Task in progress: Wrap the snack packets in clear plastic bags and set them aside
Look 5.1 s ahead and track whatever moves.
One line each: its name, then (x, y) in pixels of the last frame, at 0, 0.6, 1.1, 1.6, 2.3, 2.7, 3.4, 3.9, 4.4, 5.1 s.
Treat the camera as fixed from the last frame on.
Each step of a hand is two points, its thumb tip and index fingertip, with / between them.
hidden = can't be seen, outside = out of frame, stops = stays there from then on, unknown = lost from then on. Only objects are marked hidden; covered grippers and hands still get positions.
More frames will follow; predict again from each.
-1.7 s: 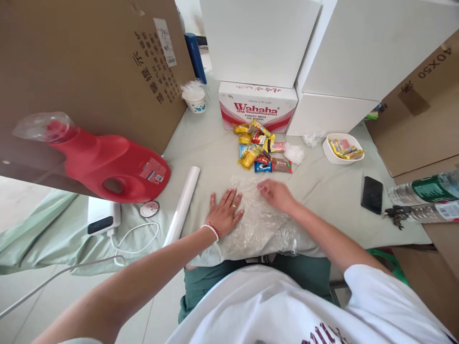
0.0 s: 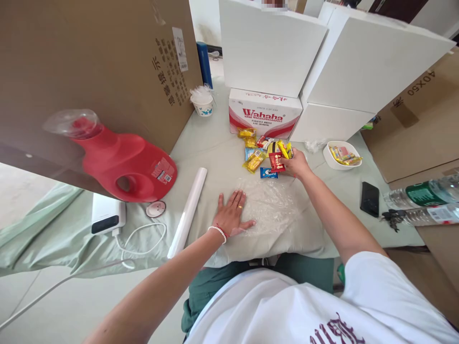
clear plastic sheet: (269, 210) (269, 210) (269, 210) (269, 210) (269, 210) (269, 210) (269, 210) (265, 218) (263, 213) (262, 201)
long yellow snack packet: (285, 150) (280, 206) (263, 193) (255, 210) (258, 208) (259, 205) (257, 208) (266, 203) stops
red snack packet: (277, 162) (283, 218) (265, 212) (260, 214) (259, 214) hidden hidden (267, 212) stops
left hand: (254, 222)/(247, 195) (255, 221)/(248, 195) (253, 218)/(245, 194) (254, 220)/(249, 196) (254, 219)/(247, 196) (254, 219)/(245, 194) (248, 212)/(245, 194) (230, 246)/(247, 227) (232, 215)/(236, 209) (223, 196)/(220, 192)
right hand: (278, 161)/(281, 155) (284, 216)/(282, 209) (265, 198)/(263, 194) (265, 212)/(255, 200) (261, 213)/(259, 203) (265, 208)/(260, 197) (262, 218)/(256, 202) (287, 252)/(280, 239) (290, 211)/(282, 211) (285, 185)/(282, 181)

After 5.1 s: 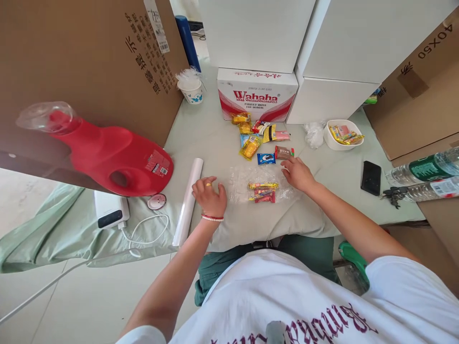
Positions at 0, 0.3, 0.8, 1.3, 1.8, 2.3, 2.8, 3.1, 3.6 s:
clear plastic sheet: (260, 186) (256, 187) (260, 186) (264, 188) (274, 188) (273, 193) (277, 195) (273, 194) (261, 190)
left hand: (220, 184)/(217, 180) (256, 206)/(265, 192) (257, 200)/(266, 197) (245, 182)/(236, 182) (268, 199)/(270, 187) (269, 204)/(269, 186) (269, 204)/(276, 192) (268, 205)/(276, 192) (264, 209)/(273, 201)
right hand: (283, 170)/(280, 165) (261, 173)/(257, 164) (262, 197)/(259, 194) (260, 199)/(255, 200) (269, 213)/(261, 209) (276, 183)/(267, 169) (309, 192)/(302, 190) (289, 194)/(290, 194) (262, 185)/(257, 187)

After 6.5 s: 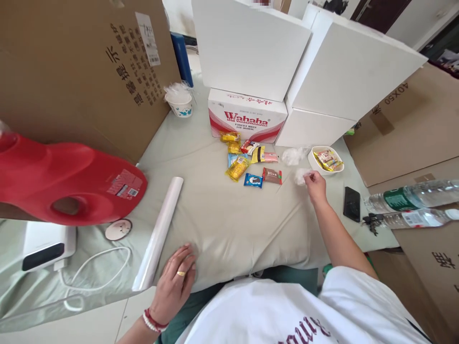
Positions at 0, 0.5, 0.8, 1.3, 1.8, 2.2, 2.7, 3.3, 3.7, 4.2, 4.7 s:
clear plastic sheet: (302, 176) (310, 219) (297, 219) (272, 232) (275, 242) (271, 236) (251, 237) (257, 226) (255, 229) (245, 227) (247, 233)
white plastic wrap roll: (158, 232) (153, 213) (148, 217) (161, 229) stops
left hand: (192, 266)/(200, 258) (149, 244)/(149, 228) (152, 244)/(153, 230) (256, 252)/(256, 239) (263, 243)/(259, 232) (249, 233)/(245, 234) (257, 243)/(253, 226) (251, 223)/(244, 225) (244, 224)/(236, 227) (230, 214)/(225, 219) (235, 208)/(231, 213)
right hand: (304, 172)/(304, 174) (311, 217)/(314, 213) (302, 217)/(306, 216) (276, 229)/(278, 226) (282, 236)/(281, 235) (279, 235)/(281, 236) (258, 237)/(260, 238) (268, 230)/(269, 230) (269, 242)/(268, 218) (270, 239)/(266, 232) (260, 229)/(250, 222)

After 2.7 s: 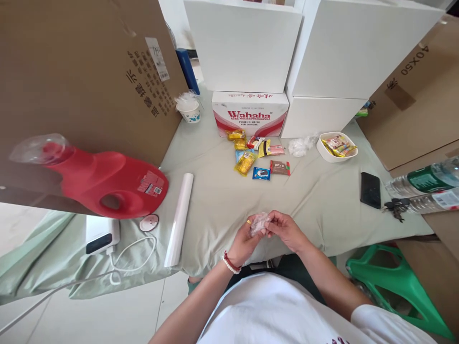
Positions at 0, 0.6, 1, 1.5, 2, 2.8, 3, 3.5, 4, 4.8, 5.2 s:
clear plastic sheet: (260, 224) (265, 214) (263, 216) (254, 215) (256, 220) (258, 210) (256, 206) (254, 210) (263, 218) (258, 216) (266, 208)
left hand: (266, 230)/(262, 216) (259, 212)/(254, 215) (252, 213)/(246, 216) (240, 205)/(236, 210) (243, 199)/(240, 205) (234, 192)/(232, 196) (236, 196)/(234, 201) (258, 210)/(243, 205) (245, 210)/(238, 207) (223, 216)/(218, 207) (249, 217)/(253, 199)
right hand: (265, 223)/(269, 225) (275, 217)/(278, 218) (277, 228)/(276, 207) (277, 225)/(274, 220) (267, 216)/(259, 211) (285, 231)/(286, 227) (261, 221)/(260, 218) (270, 214)/(272, 213) (285, 211)/(289, 212) (288, 216)/(287, 215) (275, 206)/(276, 195)

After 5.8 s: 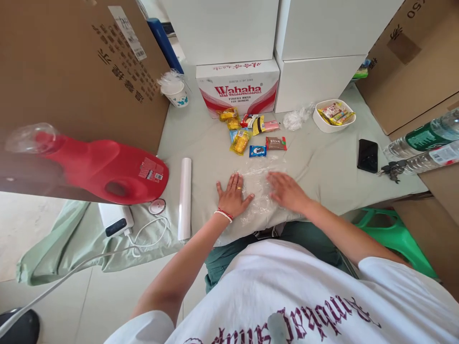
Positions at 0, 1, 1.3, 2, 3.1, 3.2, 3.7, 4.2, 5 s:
clear plastic sheet: (261, 196) (265, 190) (264, 195) (260, 199) (260, 199) (260, 199) (256, 191) (261, 187) (251, 188)
yellow cake packet: (240, 141) (240, 141) (240, 141) (257, 185) (252, 192) (253, 192) (260, 190) (260, 190) (254, 187)
left hand: (252, 194)/(242, 176) (242, 194)/(238, 177) (242, 216)/(238, 181) (243, 214)/(238, 179) (235, 204)/(231, 186) (232, 209)/(235, 191) (235, 215)/(237, 217) (229, 183)/(228, 184) (229, 186)/(229, 187)
right hand: (275, 189)/(271, 176) (248, 244)/(238, 238) (251, 165)/(243, 160) (259, 192)/(254, 178) (258, 196)/(248, 190) (261, 199)/(251, 191) (284, 205)/(278, 206) (269, 167)/(266, 163) (260, 203)/(248, 195)

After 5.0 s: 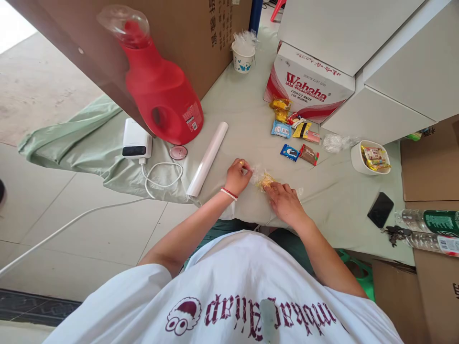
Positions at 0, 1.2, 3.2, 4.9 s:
clear plastic sheet: (270, 183) (272, 186) (378, 150) (369, 149)
yellow cake packet: (268, 183) (271, 184) (377, 152) (368, 150)
small crumpled plastic wad: (332, 143) (332, 143) (332, 143) (239, 197)
left hand: (252, 171)/(251, 171) (268, 200)/(276, 196) (232, 195)/(240, 190) (242, 192)/(250, 188)
right hand: (271, 200)/(263, 187) (281, 185)/(280, 186) (387, 139)/(383, 139) (375, 135)/(383, 136)

